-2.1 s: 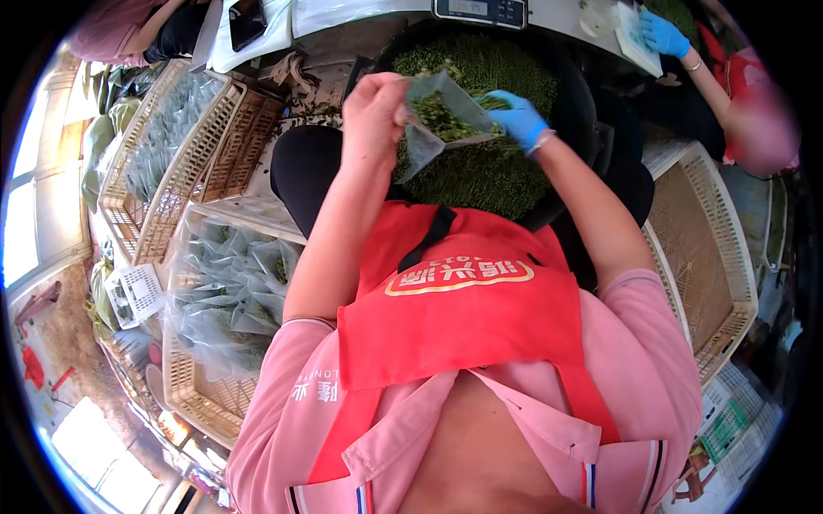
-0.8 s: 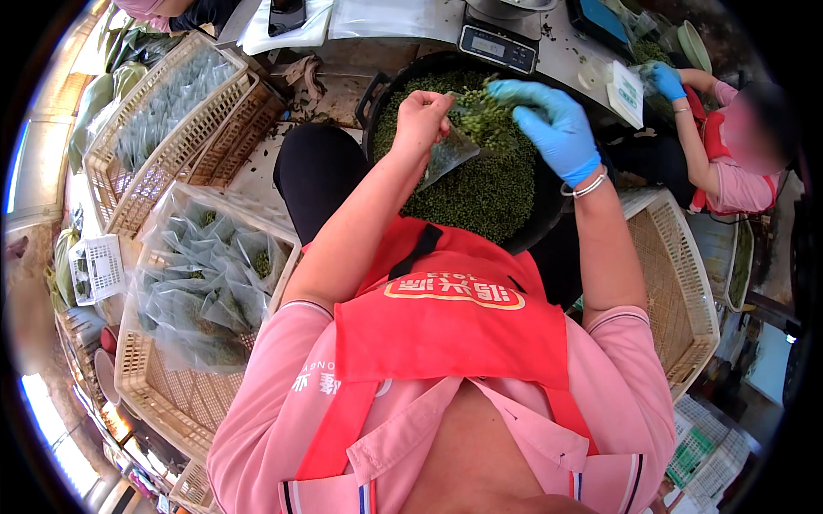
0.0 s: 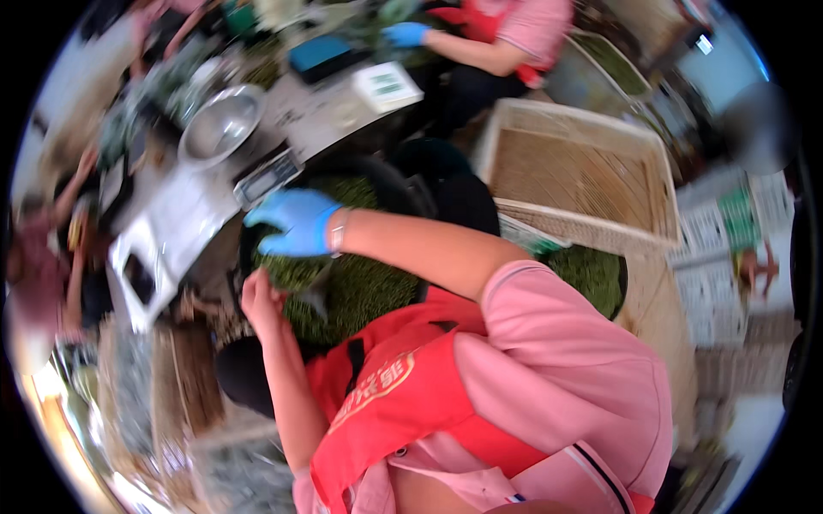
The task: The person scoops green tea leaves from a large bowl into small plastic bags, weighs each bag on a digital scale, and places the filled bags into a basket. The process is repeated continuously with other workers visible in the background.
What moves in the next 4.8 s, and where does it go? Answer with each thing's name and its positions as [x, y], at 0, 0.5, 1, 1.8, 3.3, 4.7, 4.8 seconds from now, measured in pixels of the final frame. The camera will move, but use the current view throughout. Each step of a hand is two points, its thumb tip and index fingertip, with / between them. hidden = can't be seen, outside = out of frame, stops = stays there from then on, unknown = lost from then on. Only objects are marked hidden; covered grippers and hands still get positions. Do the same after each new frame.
clear plastic bag of green peppercorns: [302, 280] [311, 266] [314, 240] [328, 265] [331, 220] [252, 107] [252, 107]
left hand: [260, 268]/[264, 272] [285, 253]/[283, 256] [340, 292]/[287, 264] [337, 303]/[294, 276] [271, 293]/[245, 280] [346, 269]/[337, 256] [334, 267]/[333, 261]
right hand: [264, 248]/[253, 219] [338, 305]/[339, 282] [304, 272]/[314, 263] [353, 233]/[346, 228] [312, 190]/[310, 196] [345, 258]/[334, 252] [345, 250]/[336, 249]

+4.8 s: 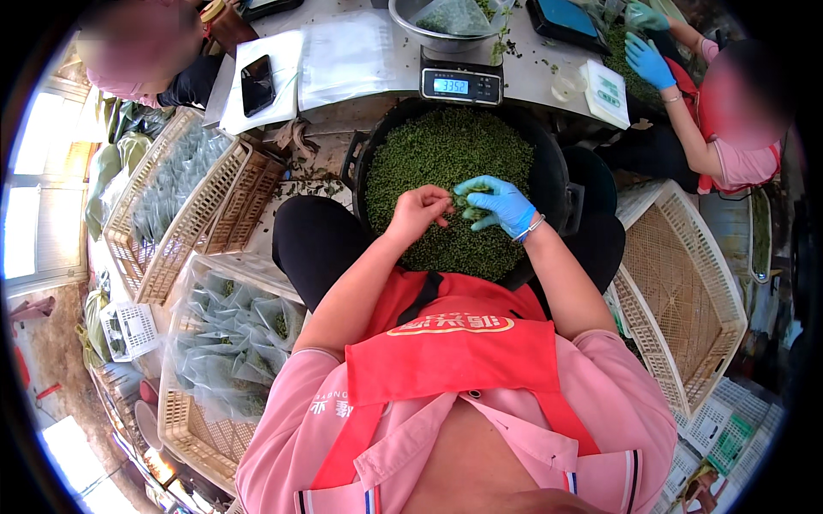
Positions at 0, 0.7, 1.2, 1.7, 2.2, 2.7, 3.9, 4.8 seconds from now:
small clear plastic cup: [567, 85] [567, 85] [567, 85] [567, 85] [567, 85] [567, 85] outside [569, 89]
left hand: [447, 203]/[448, 195] [437, 205]/[436, 193] [440, 202]/[439, 194] [441, 202]/[438, 194] [442, 203]/[439, 194] [445, 205]/[444, 196] [441, 206]/[440, 196] [447, 240]/[452, 220]
right hand: [470, 197]/[461, 189] [527, 57]/[514, 42] [517, 46]/[527, 34] [553, 14]/[538, 3] outside [575, 34]/[597, 17] outside [558, 81]/[585, 73]

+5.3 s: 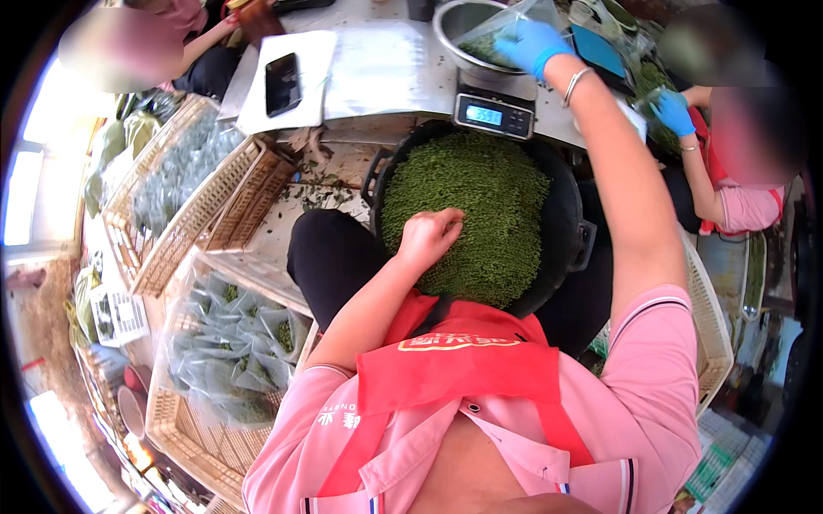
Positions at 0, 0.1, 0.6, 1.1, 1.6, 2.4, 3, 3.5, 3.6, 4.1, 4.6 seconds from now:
clear plastic bag of green peppercorns: [495, 40] [506, 38] [458, 187] [468, 254] [430, 231] [208, 469] hidden hidden hidden hidden hidden
left hand: [458, 225]/[458, 216] [453, 218]/[453, 208] [455, 245]/[435, 192] [459, 285]/[448, 243] [412, 226]/[403, 230] [200, 478]/[212, 481] [294, 332]/[275, 316] [423, 204]/[389, 186] [426, 196]/[388, 183] [425, 204]/[402, 189] [424, 169]/[389, 182]
right hand: [493, 43]/[503, 38] [530, 14]/[537, 14] [446, 243]/[446, 236] [468, 295]/[460, 280] [514, 261]/[500, 218] [488, 237]/[471, 216] [533, 195]/[540, 202] [523, 194]/[525, 205] [516, 190]/[510, 198] [508, 212]/[496, 206] [513, 179]/[507, 184]

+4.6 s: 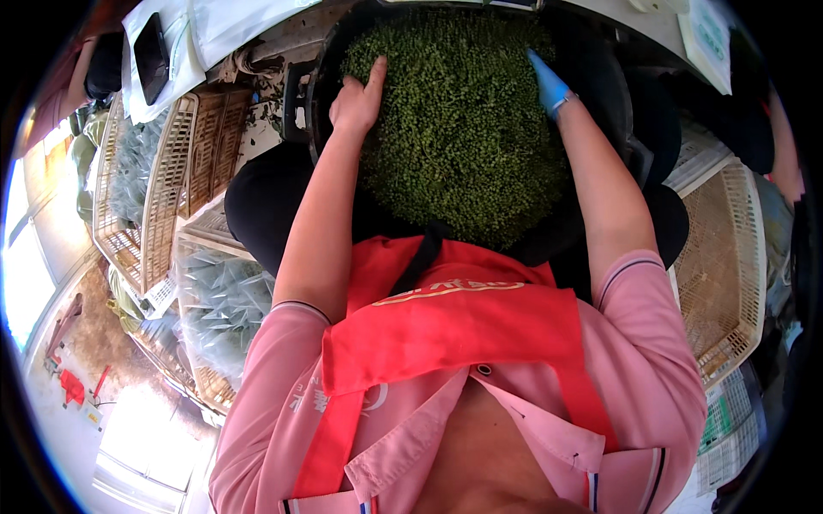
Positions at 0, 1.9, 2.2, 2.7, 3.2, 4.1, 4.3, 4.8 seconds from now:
left hand: [382, 60]/[347, 82] [424, 85]/[385, 76] [443, 128]/[411, 66] [398, 218]/[388, 166] [445, 178]/[428, 125] [406, 176]/[375, 102] [411, 171]/[376, 101] [469, 164]/[429, 89]
right hand: [528, 51]/[522, 55] [482, 72]/[479, 70] [495, 89]/[491, 69] [560, 211]/[546, 162] [471, 177]/[466, 134] [549, 109]/[547, 120] [544, 102]/[541, 114] [545, 88]/[511, 85]

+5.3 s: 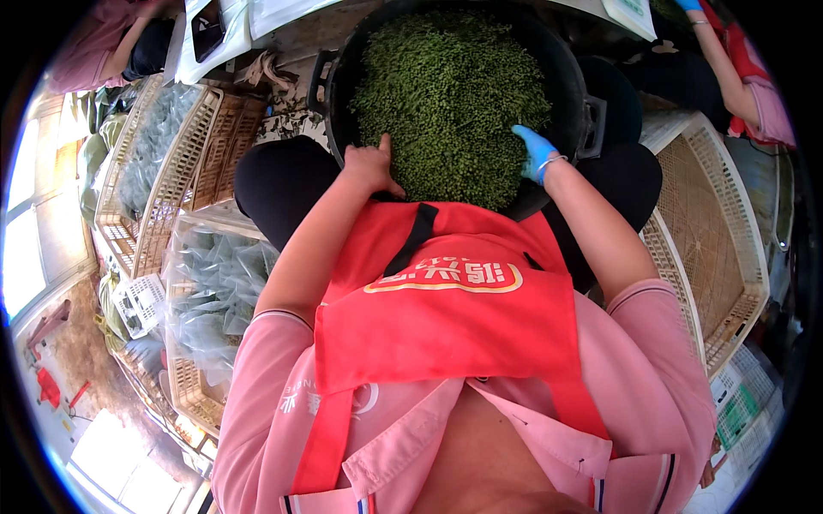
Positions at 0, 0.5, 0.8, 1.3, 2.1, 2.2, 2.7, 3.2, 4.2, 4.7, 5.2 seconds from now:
left hand: [398, 195]/[385, 133] [430, 153]/[405, 107] [418, 120]/[394, 69] [434, 185]/[400, 138] [433, 195]/[405, 164] [439, 190]/[412, 162] [420, 86]/[402, 53] [438, 142]/[401, 104] [444, 72]/[447, 67] [357, 63]/[355, 57] [321, 91]/[315, 79]
right hand: [508, 120]/[516, 136] [472, 112]/[458, 123] [492, 99]/[501, 83] [462, 185]/[481, 151] [453, 177]/[475, 158] [451, 170]/[470, 156] [492, 87]/[487, 71] [472, 138]/[494, 106] [508, 113]/[514, 92] [499, 117]/[505, 87] [474, 115]/[471, 101]

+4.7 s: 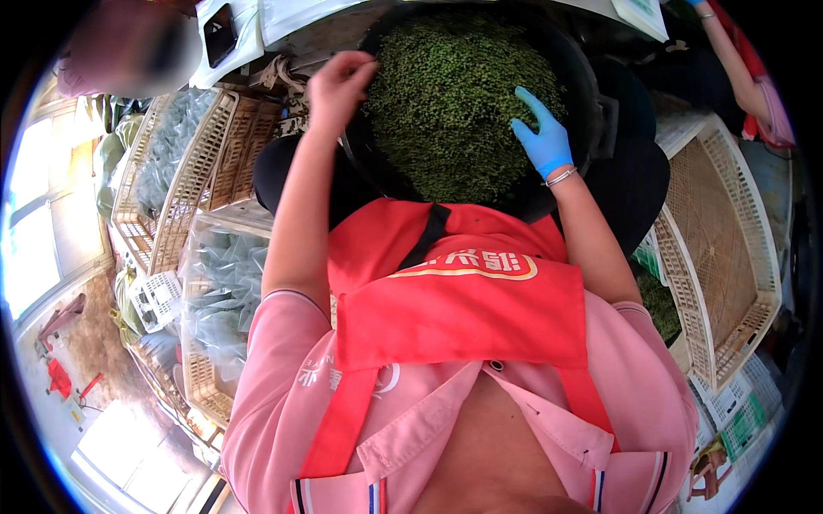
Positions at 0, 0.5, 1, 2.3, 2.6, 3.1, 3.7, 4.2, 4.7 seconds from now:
empty clear plastic bag: hidden hidden hidden hidden hidden outside outside [407, 79] [369, 110]
left hand: [370, 65]/[368, 59] [335, 94]/[329, 81] [432, 94]/[430, 90] [432, 65]/[437, 52] [444, 90]/[450, 74] [310, 30]/[303, 10] [289, 11]/[284, 14] [431, 120]/[415, 124] [393, 150]/[394, 139]
right hand: [514, 120]/[519, 90] [488, 118]/[484, 104] [492, 108]/[490, 95] [515, 110]/[512, 96] [527, 102]/[523, 88] [523, 102]/[518, 88] [507, 108]/[507, 92] [452, 96]/[452, 86] [451, 134]/[462, 109]

